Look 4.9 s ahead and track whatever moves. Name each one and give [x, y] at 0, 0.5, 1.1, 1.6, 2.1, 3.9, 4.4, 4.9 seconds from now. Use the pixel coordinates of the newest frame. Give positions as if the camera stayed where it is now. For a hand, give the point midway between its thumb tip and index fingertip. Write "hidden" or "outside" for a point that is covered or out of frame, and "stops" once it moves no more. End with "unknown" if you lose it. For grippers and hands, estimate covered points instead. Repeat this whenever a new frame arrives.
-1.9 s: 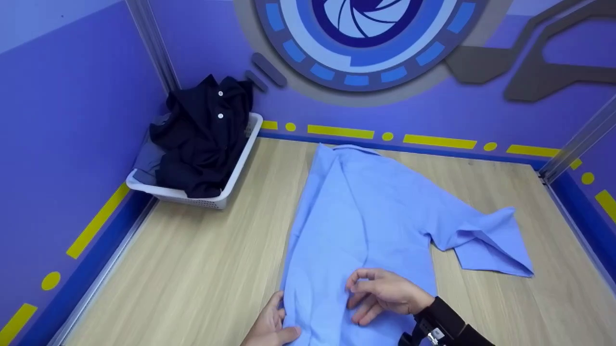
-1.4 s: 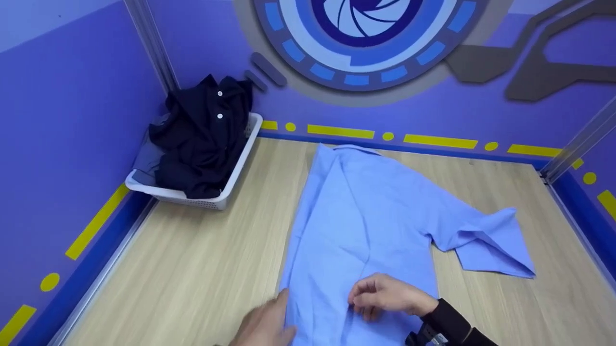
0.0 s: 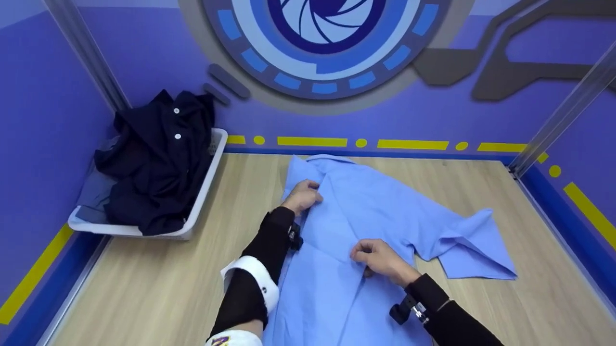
left hand: [324, 196] [315, 194] [289, 209] [296, 173] [302, 164] unknown
right hand: [355, 261] [348, 260] [345, 263] [343, 267] [345, 262] [339, 282] [331, 279] [331, 279]

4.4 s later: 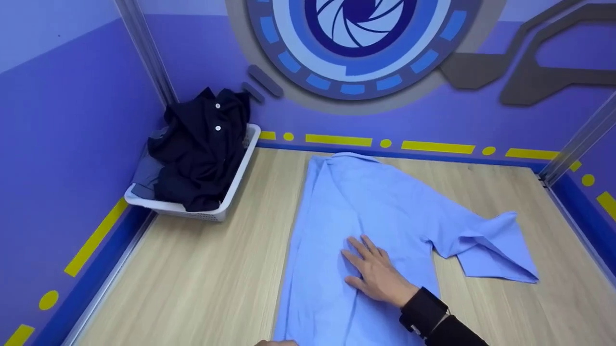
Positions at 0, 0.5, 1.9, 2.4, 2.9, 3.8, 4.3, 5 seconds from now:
light blue button-up shirt: [368, 245] [368, 245] [372, 238] [371, 242] [369, 243] [361, 247] [356, 248] [349, 248]
right hand: [349, 267] [349, 267] [376, 270] [506, 245] unknown

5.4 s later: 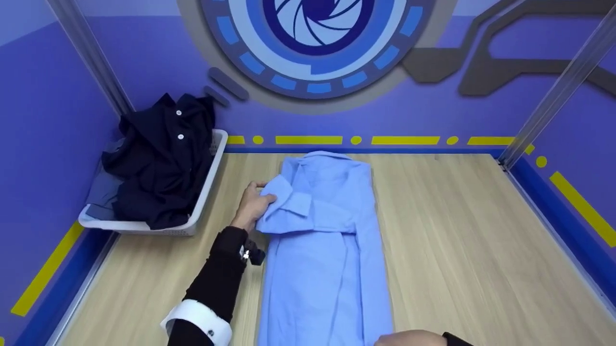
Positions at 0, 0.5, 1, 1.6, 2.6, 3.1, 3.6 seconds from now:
right hand: outside outside outside [373, 345] [371, 282] [373, 335] unknown

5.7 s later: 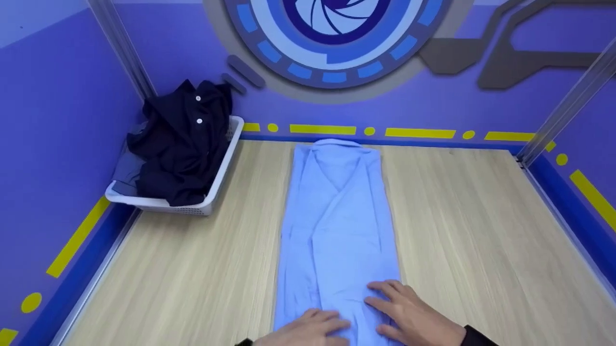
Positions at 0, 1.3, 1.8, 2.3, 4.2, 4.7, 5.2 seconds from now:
right hand: [371, 317] [376, 287] [372, 304] [378, 286] unknown

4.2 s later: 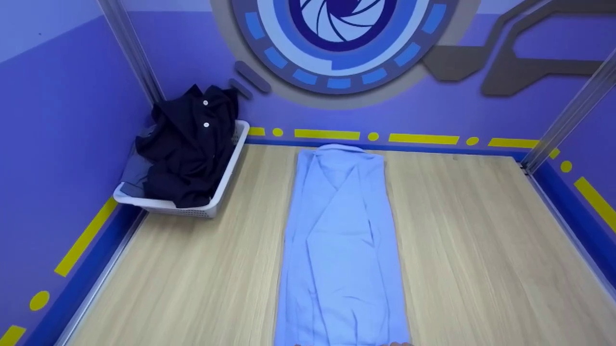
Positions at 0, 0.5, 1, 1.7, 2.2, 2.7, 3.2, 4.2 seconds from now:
light blue button-up shirt: hidden hidden [340, 246] [341, 247] [340, 247] [341, 246] [340, 245] [338, 263]

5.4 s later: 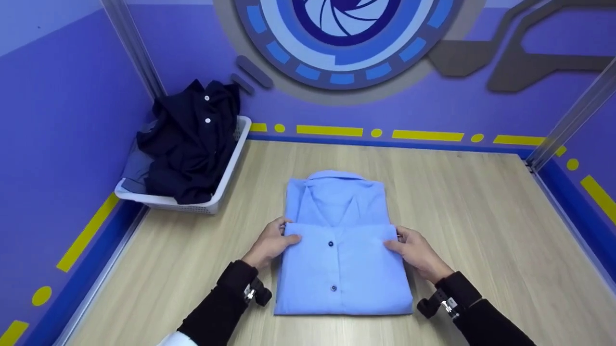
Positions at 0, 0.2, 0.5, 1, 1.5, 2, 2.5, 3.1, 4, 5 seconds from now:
light blue button-up shirt: [341, 246] [341, 246] [340, 247] [339, 246] [338, 246] [338, 246] [338, 245] [346, 257] [346, 264] [351, 265]
left hand: [303, 234] [301, 236] [298, 237] [334, 262] [320, 263] [305, 304] [306, 290] [305, 309] [306, 324] [300, 290]
right hand: [387, 239] [388, 241] [391, 250] [361, 263] [368, 268] [391, 305] [394, 300] [401, 325] [409, 334] [440, 281]

